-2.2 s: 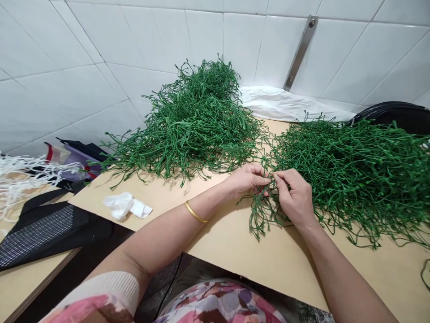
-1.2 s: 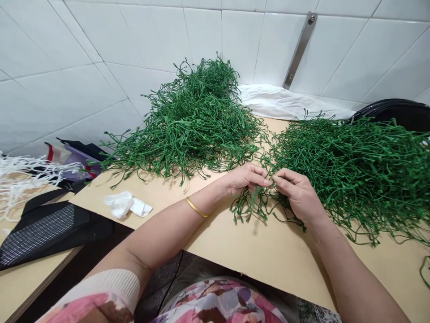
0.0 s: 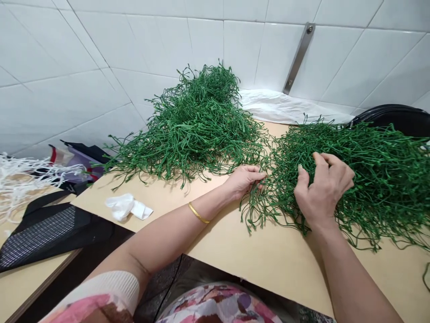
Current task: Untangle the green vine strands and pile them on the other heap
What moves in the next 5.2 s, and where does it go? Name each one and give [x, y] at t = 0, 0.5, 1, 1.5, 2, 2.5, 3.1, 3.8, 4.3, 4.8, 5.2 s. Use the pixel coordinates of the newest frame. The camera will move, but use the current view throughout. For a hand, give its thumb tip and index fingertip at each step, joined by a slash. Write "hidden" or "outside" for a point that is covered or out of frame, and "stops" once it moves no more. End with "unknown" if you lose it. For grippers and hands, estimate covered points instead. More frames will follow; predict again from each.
small bunch of green vine strands: [256, 197] [255, 199] [254, 199] [257, 206] [261, 201] [264, 194] [256, 196] [257, 208] [252, 187] [259, 182] [262, 186]
left hand: [271, 175]/[260, 177] [272, 177]/[265, 181] [273, 177]/[267, 183] [278, 183]/[268, 188] [275, 177]/[267, 184] [267, 176]/[257, 183] [269, 173]/[259, 182] [281, 185]/[268, 192] [259, 155]/[257, 162] [267, 162]/[260, 162] [273, 169]/[268, 169]
right hand: [299, 170]/[308, 156] [274, 185]/[266, 179] [274, 182]/[271, 188] [281, 179]/[278, 193] [277, 178]/[277, 188] [275, 177]/[274, 184] [268, 180]/[267, 187] [281, 186]/[282, 202] [293, 174]/[288, 184] [289, 173]/[285, 168] [269, 180]/[268, 171]

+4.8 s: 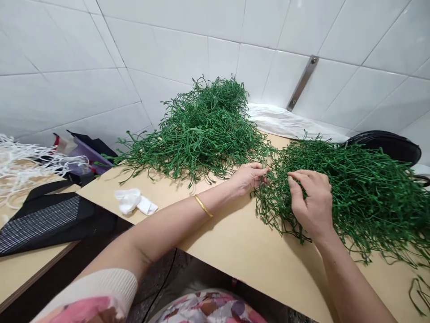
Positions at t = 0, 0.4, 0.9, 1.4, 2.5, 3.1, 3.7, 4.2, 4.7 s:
small bunch of green vine strands: [263, 188] [265, 193] [267, 196] [263, 194] [259, 195] [260, 197] [260, 198] [260, 201] [260, 203]
left hand: [271, 170]/[264, 170] [276, 177]/[272, 177] [270, 186]/[269, 181] [272, 183]/[268, 180] [271, 184]/[266, 185] [269, 188]/[265, 188] [269, 189]/[264, 189] [269, 191]/[260, 190] [270, 192]/[260, 190]
right hand: [292, 182]/[287, 178] [272, 187]/[271, 179] [281, 188]/[272, 182] [277, 186]/[269, 182] [273, 191]/[270, 181] [274, 189]/[268, 187] [276, 188]/[270, 191] [272, 191]/[269, 195] [272, 191]/[271, 198]

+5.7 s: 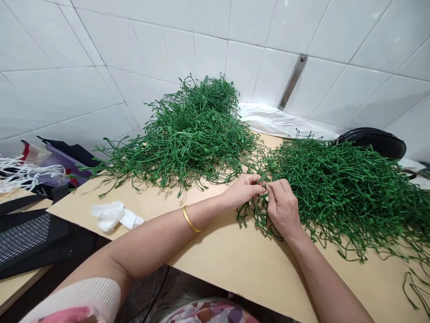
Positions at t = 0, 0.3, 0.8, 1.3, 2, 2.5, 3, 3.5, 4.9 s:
left hand: [266, 192]/[261, 190] [266, 189]/[259, 189] [261, 188]/[259, 193] [262, 190]/[253, 192] [269, 193]/[255, 194] [274, 197]/[262, 199] [264, 180]/[265, 180] [269, 182]/[261, 185] [267, 180]/[265, 185]
right hand: [270, 188]/[265, 192] [271, 188]/[266, 192] [269, 190]/[267, 196] [266, 190]/[266, 192] [270, 190]/[268, 197] [283, 181]/[281, 191] [290, 184]/[292, 174] [273, 190]/[270, 196] [267, 191]/[264, 191]

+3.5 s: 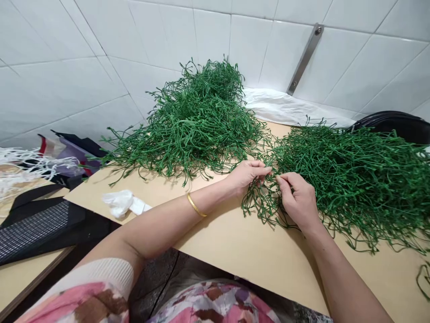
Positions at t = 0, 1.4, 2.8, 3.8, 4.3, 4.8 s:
small bunch of green vine strands: [259, 188] [260, 194] [264, 174] [264, 188] [262, 195] [265, 199]
left hand: [275, 171]/[267, 174] [273, 169]/[271, 174] [266, 158]/[271, 156] [274, 177]/[268, 172] [277, 187]/[270, 184] [283, 185]/[272, 190]
right hand: [279, 180]/[276, 186] [273, 181]/[270, 180] [281, 181]/[282, 169] [282, 177]/[277, 186] [279, 183]/[273, 185] [281, 180]/[280, 188]

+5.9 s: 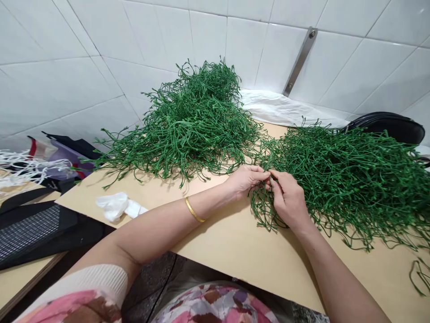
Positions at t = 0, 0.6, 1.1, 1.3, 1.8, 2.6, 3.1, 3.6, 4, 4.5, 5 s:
small bunch of green vine strands: [261, 189] [263, 193] [260, 194] [260, 192] [262, 175] [268, 183] [262, 188] [260, 191] [249, 168] [245, 151] [255, 172]
single green vine strand: hidden hidden hidden hidden hidden hidden [233, 222] [233, 222] [233, 222] [251, 180] hidden
left hand: [273, 176]/[265, 177] [277, 178]/[268, 182] [272, 180]/[265, 182] [275, 180]/[267, 182] [270, 168]/[266, 167] [271, 177]/[266, 176] [265, 179]/[261, 178] [270, 181]/[263, 178] [256, 153]/[247, 152] [249, 137]/[240, 135] [264, 165]/[258, 160]
right hand: [274, 182]/[267, 173] [274, 182]/[267, 176] [271, 181]/[266, 178] [276, 180]/[273, 186] [289, 172]/[287, 177] [274, 181]/[268, 183] [273, 183]/[268, 182] [266, 185]/[273, 174] [204, 251]/[204, 225] [255, 194]/[253, 191] [275, 177]/[278, 164]

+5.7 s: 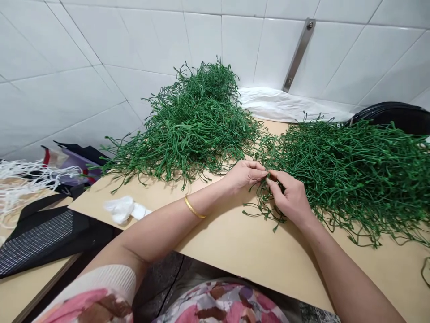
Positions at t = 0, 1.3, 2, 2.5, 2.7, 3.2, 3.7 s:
small bunch of green vine strands: [263, 183] [258, 186] [252, 159] [244, 147] [259, 164] [259, 169] [262, 170]
looped green vine strand: hidden [244, 211] [244, 211] [255, 177] hidden hidden hidden
left hand: [268, 176]/[264, 173] [271, 182]/[261, 182] [261, 155]/[257, 158] [252, 141]/[253, 139] [266, 159]/[260, 160] [266, 163]/[264, 163] [270, 168]/[268, 167]
right hand: [269, 182]/[264, 176] [270, 179]/[267, 181] [281, 176]/[277, 177] [256, 194]/[248, 184] [268, 183]/[265, 179] [270, 185]/[266, 176] [281, 177]/[275, 172]

